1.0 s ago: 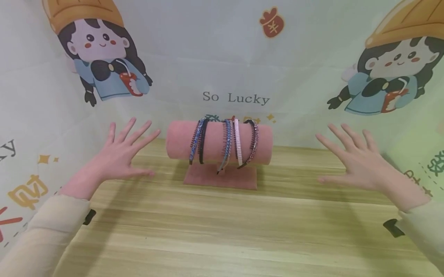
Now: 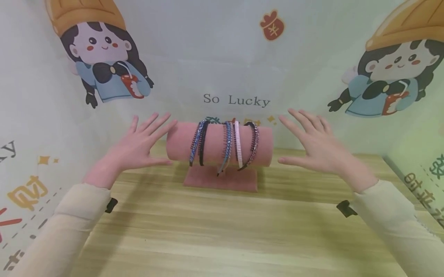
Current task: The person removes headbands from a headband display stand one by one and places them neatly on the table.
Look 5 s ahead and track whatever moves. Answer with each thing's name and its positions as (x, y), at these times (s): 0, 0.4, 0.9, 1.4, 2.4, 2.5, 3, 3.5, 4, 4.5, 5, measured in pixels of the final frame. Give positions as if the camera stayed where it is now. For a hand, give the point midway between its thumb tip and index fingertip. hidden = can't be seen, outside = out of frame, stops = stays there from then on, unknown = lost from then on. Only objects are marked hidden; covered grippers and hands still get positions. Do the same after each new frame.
black toothed headband with purple beads: (255, 145) (255, 145) (255, 145) (255, 145) (254, 143) (253, 143) (255, 144) (251, 144) (255, 143) (259, 144) (265, 146)
right hand: (270, 138) (260, 132) (246, 132) (241, 128) (243, 132) (242, 132) (241, 134) (238, 136) (245, 133) (249, 133) (254, 134)

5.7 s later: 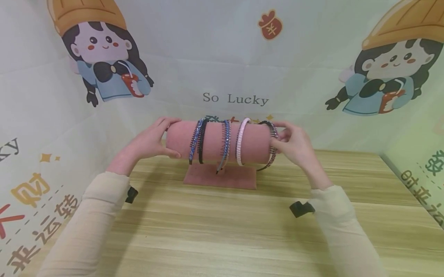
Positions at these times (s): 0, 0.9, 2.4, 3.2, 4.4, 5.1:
black toothed headband with purple beads: (271, 145) (275, 144) (287, 147) (294, 148) (293, 152) (288, 160)
right hand: (263, 133) (266, 133) (286, 138) (299, 137) (293, 137) (286, 145)

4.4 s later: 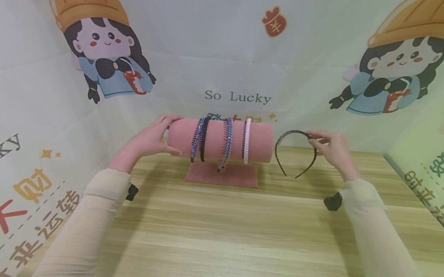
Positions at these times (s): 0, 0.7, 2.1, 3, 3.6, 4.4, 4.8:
black toothed headband with purple beads: (296, 152) (290, 159) (282, 166) stops
right hand: (296, 137) (289, 144) (281, 155) (282, 163) stops

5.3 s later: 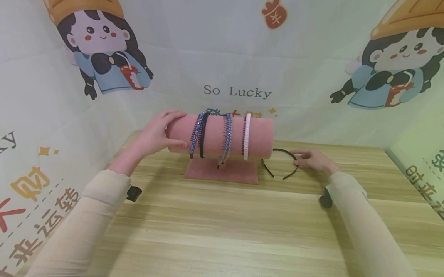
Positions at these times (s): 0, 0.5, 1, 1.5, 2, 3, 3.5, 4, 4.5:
right hand: (282, 156) (282, 155) (286, 143) (293, 123) (290, 109) (252, 109) (244, 117) (238, 129) (236, 136)

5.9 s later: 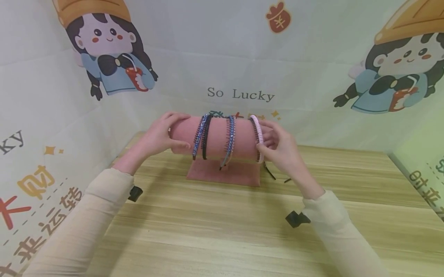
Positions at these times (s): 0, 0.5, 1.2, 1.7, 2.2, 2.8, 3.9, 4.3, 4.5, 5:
pale pink toothed headband: (259, 138) (265, 137) (271, 137) (268, 135) (262, 133) (264, 130) (271, 125) (275, 126) stops
right hand: (250, 134) (256, 133) (264, 132) (260, 130) (253, 124) (257, 117) (267, 114) (274, 116) (276, 119) (281, 120)

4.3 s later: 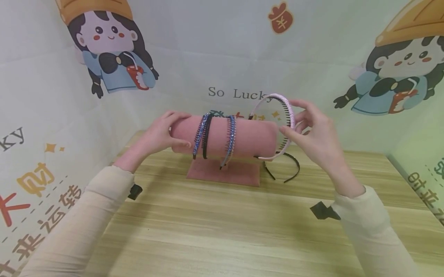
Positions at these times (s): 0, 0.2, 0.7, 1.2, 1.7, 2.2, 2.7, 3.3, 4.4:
pale pink toothed headband: (275, 126) (277, 127) (278, 128) (279, 127) (279, 125) (279, 125) (278, 129) (277, 142) (294, 153)
right hand: (275, 117) (277, 119) (282, 120) (285, 120) (287, 120) (287, 119) (288, 122) (286, 128) (294, 132)

